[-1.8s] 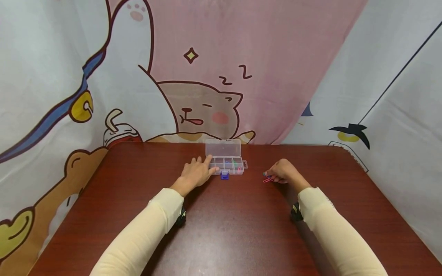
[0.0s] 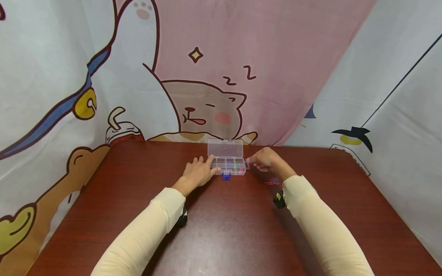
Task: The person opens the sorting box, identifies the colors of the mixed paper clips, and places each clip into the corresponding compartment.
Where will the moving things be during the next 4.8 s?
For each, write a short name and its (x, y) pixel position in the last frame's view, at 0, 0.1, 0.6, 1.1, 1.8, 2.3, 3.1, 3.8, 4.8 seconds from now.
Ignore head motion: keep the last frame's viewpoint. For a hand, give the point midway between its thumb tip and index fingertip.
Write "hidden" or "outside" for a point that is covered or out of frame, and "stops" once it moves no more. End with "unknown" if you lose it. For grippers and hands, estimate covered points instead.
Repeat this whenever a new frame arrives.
blue paper clip: (247, 162) (244, 160) (234, 159) (231, 161) hidden hidden hidden hidden hidden
right hand: (254, 162) (251, 162) (239, 159) (236, 157) (246, 158) (262, 160) (273, 169) (273, 173) (273, 173)

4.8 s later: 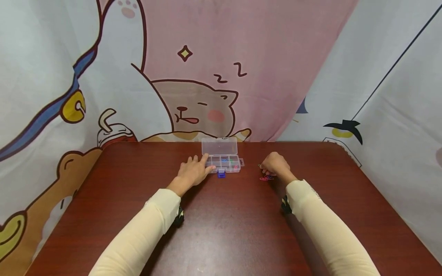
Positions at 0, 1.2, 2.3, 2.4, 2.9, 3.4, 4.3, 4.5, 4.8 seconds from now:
green paper clip: (260, 166) (262, 165) (268, 156) (268, 155) (268, 158) (267, 157) (239, 155) stops
right hand: (268, 169) (269, 165) (277, 159) (279, 160) (278, 161) (276, 161) (247, 157) stops

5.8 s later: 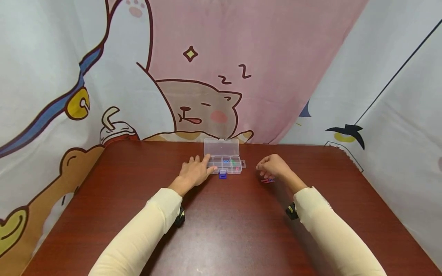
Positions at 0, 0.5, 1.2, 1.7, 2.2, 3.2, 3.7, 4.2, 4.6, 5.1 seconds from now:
pink paper clip: (264, 181) (264, 181) (264, 181) (264, 182) (260, 174) (239, 163) (238, 168) hidden hidden hidden
right hand: (262, 169) (269, 178) (271, 182) (272, 182) (270, 175) (244, 164) (246, 164) (251, 165) (266, 166) (280, 173)

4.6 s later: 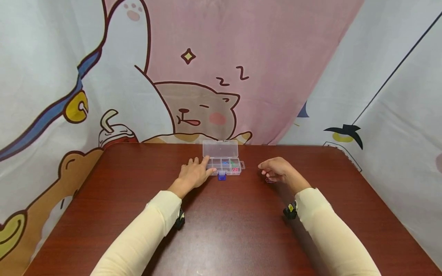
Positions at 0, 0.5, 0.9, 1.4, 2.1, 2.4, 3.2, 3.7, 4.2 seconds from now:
blue paper clip: hidden (271, 181) (271, 181) (272, 181) (270, 181) (270, 180) (264, 173) (245, 164) (238, 161)
right hand: (265, 167) (279, 174) (276, 178) (277, 181) (278, 183) (278, 182) (271, 176) (253, 167) (244, 163)

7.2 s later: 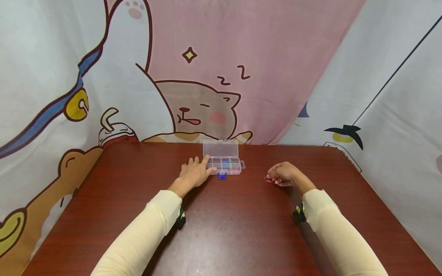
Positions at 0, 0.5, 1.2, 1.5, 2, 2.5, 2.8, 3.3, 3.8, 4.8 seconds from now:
pink paper clip: (267, 179) (266, 178) (265, 177) (266, 178) (265, 173) (254, 167) (243, 163) (237, 164) (236, 169) hidden
right hand: (273, 176) (273, 177) (274, 178) (273, 178) (272, 174) (261, 169) (249, 165) (242, 164) (246, 164) (262, 172)

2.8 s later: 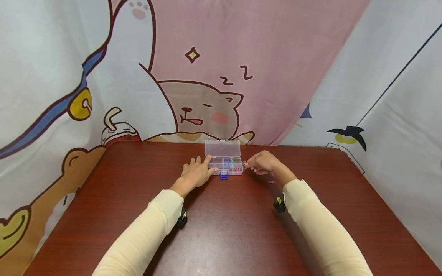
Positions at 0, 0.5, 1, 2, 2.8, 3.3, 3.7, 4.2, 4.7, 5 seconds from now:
pink paper clip: (245, 163) (239, 164) (238, 170) hidden hidden hidden hidden hidden hidden hidden
pink paper clip: (271, 182) (271, 182) (271, 182) hidden (271, 183) (270, 183) (269, 182) (264, 178) (244, 164) (240, 162)
right hand: (251, 165) (244, 164) (248, 164) (264, 172) (275, 181) (275, 182) (276, 183) (272, 177) (251, 165) (246, 164)

